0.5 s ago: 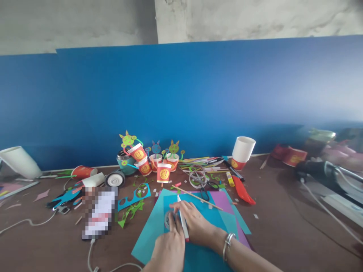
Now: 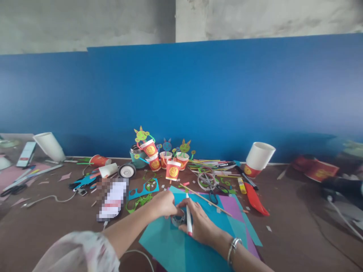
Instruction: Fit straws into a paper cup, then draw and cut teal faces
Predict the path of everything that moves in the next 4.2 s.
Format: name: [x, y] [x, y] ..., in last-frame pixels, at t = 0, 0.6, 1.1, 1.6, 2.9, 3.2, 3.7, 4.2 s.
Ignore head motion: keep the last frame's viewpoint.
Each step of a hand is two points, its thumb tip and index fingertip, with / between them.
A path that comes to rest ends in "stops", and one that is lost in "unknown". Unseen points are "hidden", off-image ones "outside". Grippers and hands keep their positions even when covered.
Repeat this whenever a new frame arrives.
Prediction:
white marker with red end: [188, 216] [188, 250] [176, 245] [177, 245] [202, 229] [203, 225] [205, 221] [209, 214]
left hand: [181, 214]/[172, 217] [186, 219]/[174, 220] [186, 218]/[174, 219] [186, 220]/[174, 220] [187, 220]/[174, 218] [186, 221]/[174, 218] [185, 220]/[174, 219] [184, 219]/[176, 207]
right hand: [186, 227]/[180, 210] [185, 247]/[181, 247] [177, 235]/[176, 246] [178, 234]/[175, 243] [193, 228]/[193, 232] [193, 224]/[196, 230] [195, 219]/[198, 225] [201, 208]/[204, 217]

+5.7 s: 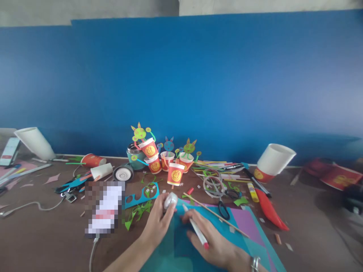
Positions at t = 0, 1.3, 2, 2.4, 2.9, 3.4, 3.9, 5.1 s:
white marker with red end: [196, 229] [210, 228] [210, 229] [209, 229] [210, 229] [210, 229] [206, 211] [187, 228]
small clear tape roll: [170, 202] [181, 215] [180, 217] [181, 216] [181, 218] [181, 219] [181, 219] [177, 219]
left hand: [173, 203]/[172, 197] [180, 226]/[180, 204] [179, 227]/[182, 209] [180, 224]/[181, 206] [181, 227]/[182, 211] [182, 230]/[182, 213] [179, 230]/[180, 213] [179, 227]/[180, 218]
right hand: [194, 228]/[185, 216] [203, 234]/[197, 221] [201, 232]/[197, 221] [200, 233]/[196, 222] [200, 232]/[196, 224] [199, 233]/[194, 222] [196, 206]/[198, 215] [184, 224]/[180, 223]

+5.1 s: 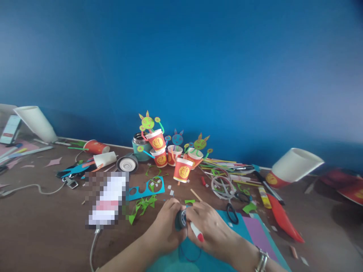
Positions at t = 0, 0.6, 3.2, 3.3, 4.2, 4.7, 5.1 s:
white marker with red end: [195, 230] [185, 201] hidden hidden [228, 230] [216, 225] [214, 224]
small clear tape roll: [183, 218] [188, 220] [192, 214] [195, 217] [197, 223] stops
left hand: [185, 227]/[187, 218] [187, 230]/[189, 209] [193, 224]/[191, 205] [195, 229]/[195, 209] [198, 234]/[197, 213] stops
right hand: [192, 225]/[187, 223] [185, 206]/[187, 210] unknown

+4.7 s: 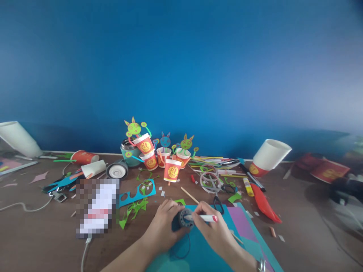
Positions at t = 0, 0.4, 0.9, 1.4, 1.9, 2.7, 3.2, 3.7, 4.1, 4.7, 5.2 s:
white marker with red end: [202, 218] [201, 216] [189, 201] [177, 205] [199, 204] [187, 223] [186, 198] [199, 217] [215, 196] [230, 207] [235, 202]
red marker cap: [193, 178] [193, 178] [193, 178] [193, 178] [193, 178] [193, 178] [193, 178] [193, 178] [193, 178] [193, 178] [187, 190]
left hand: [189, 228]/[188, 211] [187, 230]/[187, 211] [185, 230]/[188, 213] [185, 229]/[188, 212] [184, 229]/[185, 212] [182, 226]/[184, 216] [186, 229]/[187, 212] [185, 229]/[185, 212] [184, 227]/[184, 210] [188, 191]/[190, 185] [194, 177]/[196, 177]
right hand: [194, 213]/[198, 222] [192, 211]/[197, 221] [188, 205]/[191, 212] [183, 211]/[180, 215] [192, 206]/[195, 212] [187, 223]/[182, 217] [185, 204]/[189, 211] [191, 215]/[193, 221] [211, 192]/[213, 203] [225, 197]/[224, 207] [229, 193]/[227, 202]

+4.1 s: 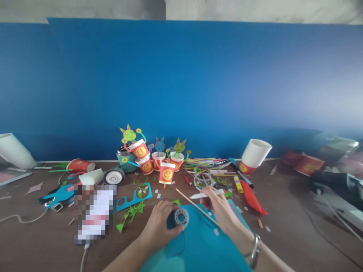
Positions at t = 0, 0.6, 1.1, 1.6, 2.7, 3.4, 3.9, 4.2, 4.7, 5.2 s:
white marker with red end: [206, 194] [220, 203] [224, 198] [203, 210] [192, 216] [191, 217] [192, 217] [196, 213] [192, 222] [191, 225]
small clear tape roll: [181, 217] hidden hidden [180, 189] stops
red marker cap: [187, 180] [187, 180] [181, 191] [172, 208] [166, 203] stops
left hand: [180, 226]/[180, 210] [183, 192]/[185, 186] [188, 178]/[190, 178] [176, 205]/[176, 205] [171, 203]/[171, 204] stops
right hand: [202, 191]/[204, 201] [215, 194]/[215, 204] [218, 190]/[217, 199] [198, 201]/[193, 209] [181, 211]/[186, 220] [178, 214]/[184, 223] [180, 212]/[186, 221] [185, 207]/[191, 217] [181, 220]/[188, 226] [179, 225]/[187, 229]

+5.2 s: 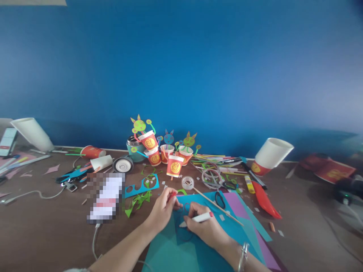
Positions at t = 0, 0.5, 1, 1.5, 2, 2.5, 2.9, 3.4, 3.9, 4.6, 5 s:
white marker with red end: [197, 219] [197, 218] [199, 217] [200, 218] [200, 219] [198, 220] [200, 212] [206, 217] [205, 219] [206, 218] [208, 218]
right hand: [185, 217]/[193, 222] [185, 215]/[192, 221] [188, 214]/[195, 219] [190, 214]/[196, 219] [190, 218]/[197, 221] [187, 217]/[195, 221] [190, 207]/[196, 214] [193, 213]/[200, 220] [192, 215]/[199, 221] [194, 212]/[201, 220] [197, 214]/[204, 219]

